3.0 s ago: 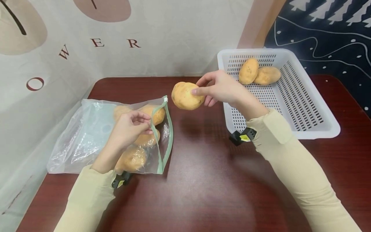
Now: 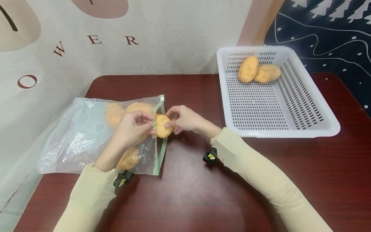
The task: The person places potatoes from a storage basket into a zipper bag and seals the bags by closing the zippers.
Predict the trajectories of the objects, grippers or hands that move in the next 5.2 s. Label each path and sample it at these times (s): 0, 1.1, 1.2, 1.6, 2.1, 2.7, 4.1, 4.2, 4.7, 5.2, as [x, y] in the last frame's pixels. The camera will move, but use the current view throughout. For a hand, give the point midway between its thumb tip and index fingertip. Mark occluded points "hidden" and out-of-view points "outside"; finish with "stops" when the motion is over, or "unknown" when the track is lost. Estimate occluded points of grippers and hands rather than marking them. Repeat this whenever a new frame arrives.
rounded yellow potato: [160, 126] [149, 128] stops
right hand: [159, 123] [154, 124] [155, 123] [157, 117] [161, 100] [189, 70] [258, 65] [257, 63] [251, 59] [247, 60]

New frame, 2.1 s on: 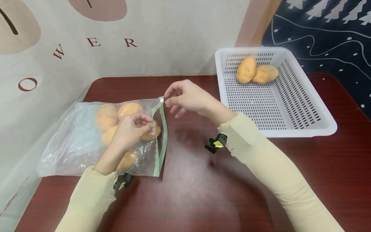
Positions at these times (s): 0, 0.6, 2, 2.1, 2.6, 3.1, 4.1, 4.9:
knobbly golden potato: [246, 70] [246, 70] [246, 70] [246, 70] [246, 70] [247, 70] [251, 77] [251, 78]
right hand: [160, 101] [187, 71] [256, 66] [255, 64] [249, 60] [245, 61] [251, 68] [251, 70]

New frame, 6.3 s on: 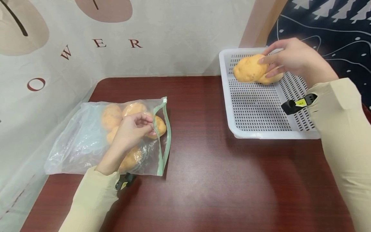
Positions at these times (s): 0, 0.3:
knobbly golden potato: [250, 68] [245, 62]
right hand: [255, 58] [251, 52]

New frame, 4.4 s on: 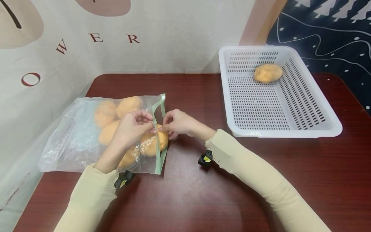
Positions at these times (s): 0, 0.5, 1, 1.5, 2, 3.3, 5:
right hand: [156, 129] [156, 132] [158, 127] [159, 117] [165, 91] [239, 63] [274, 66]

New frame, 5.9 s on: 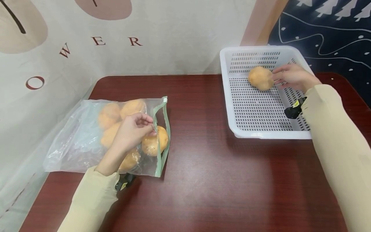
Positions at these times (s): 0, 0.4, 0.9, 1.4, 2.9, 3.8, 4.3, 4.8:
oval pale brown potato: [261, 78] [256, 79] [254, 80] [252, 82] [240, 73] [199, 94] [180, 112] [177, 129]
right hand: [267, 73] [259, 76] [256, 77] [254, 78] [244, 68] [203, 88] [181, 106] [177, 124]

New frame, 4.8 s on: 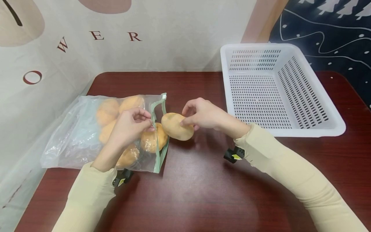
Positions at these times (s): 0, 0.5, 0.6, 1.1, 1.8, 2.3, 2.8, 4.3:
oval pale brown potato: [177, 126] [182, 134] [183, 136] [180, 139] [170, 134] [166, 129] [160, 121] [155, 120]
right hand: [177, 121] [181, 129] [182, 131] [178, 134] [168, 129] [164, 125] [159, 117] [161, 118]

